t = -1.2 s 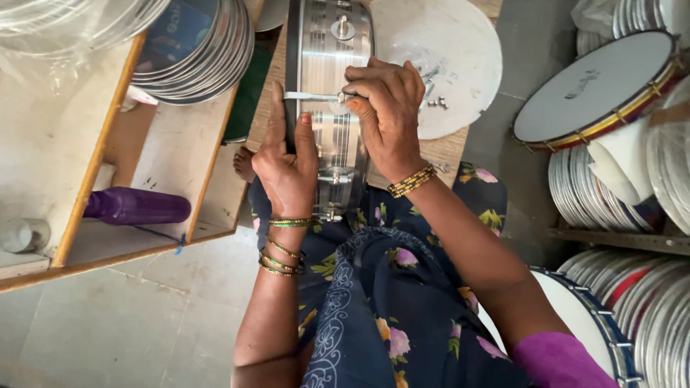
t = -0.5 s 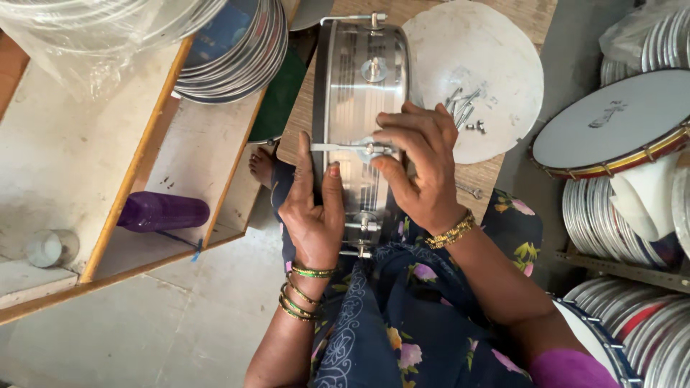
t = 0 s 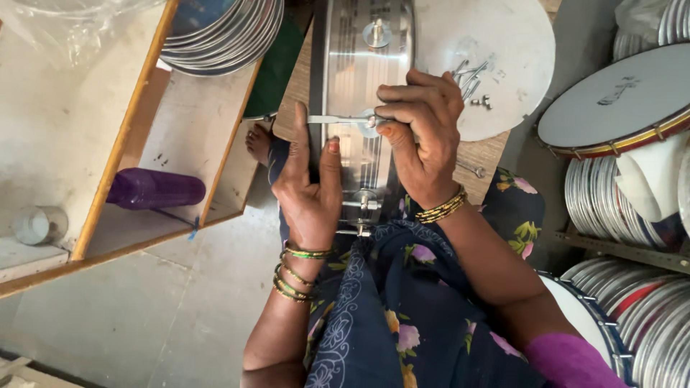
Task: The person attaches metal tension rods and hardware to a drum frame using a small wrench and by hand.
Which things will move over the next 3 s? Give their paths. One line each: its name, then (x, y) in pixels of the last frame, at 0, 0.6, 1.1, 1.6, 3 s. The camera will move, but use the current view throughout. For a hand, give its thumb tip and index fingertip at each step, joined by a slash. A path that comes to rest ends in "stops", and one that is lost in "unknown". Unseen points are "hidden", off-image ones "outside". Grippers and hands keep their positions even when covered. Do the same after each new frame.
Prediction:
shiny steel drum: (359, 102) (365, 108) (360, 111) (372, 117) (399, 118)
hooked metal tension rod: (339, 120) (352, 127) (350, 130) (363, 140) (378, 185)
small metal nut: (381, 122) (379, 128) (378, 132) (389, 142) (395, 194)
left hand: (330, 147)/(298, 108) (336, 92)/(297, 53) (323, 99)/(295, 60) (340, 113)/(313, 76) (371, 126)/(358, 91)
right hand: (376, 125)/(380, 115) (371, 133)/(377, 118) (371, 135)/(375, 122) (381, 148)/(386, 134) (388, 202)/(394, 186)

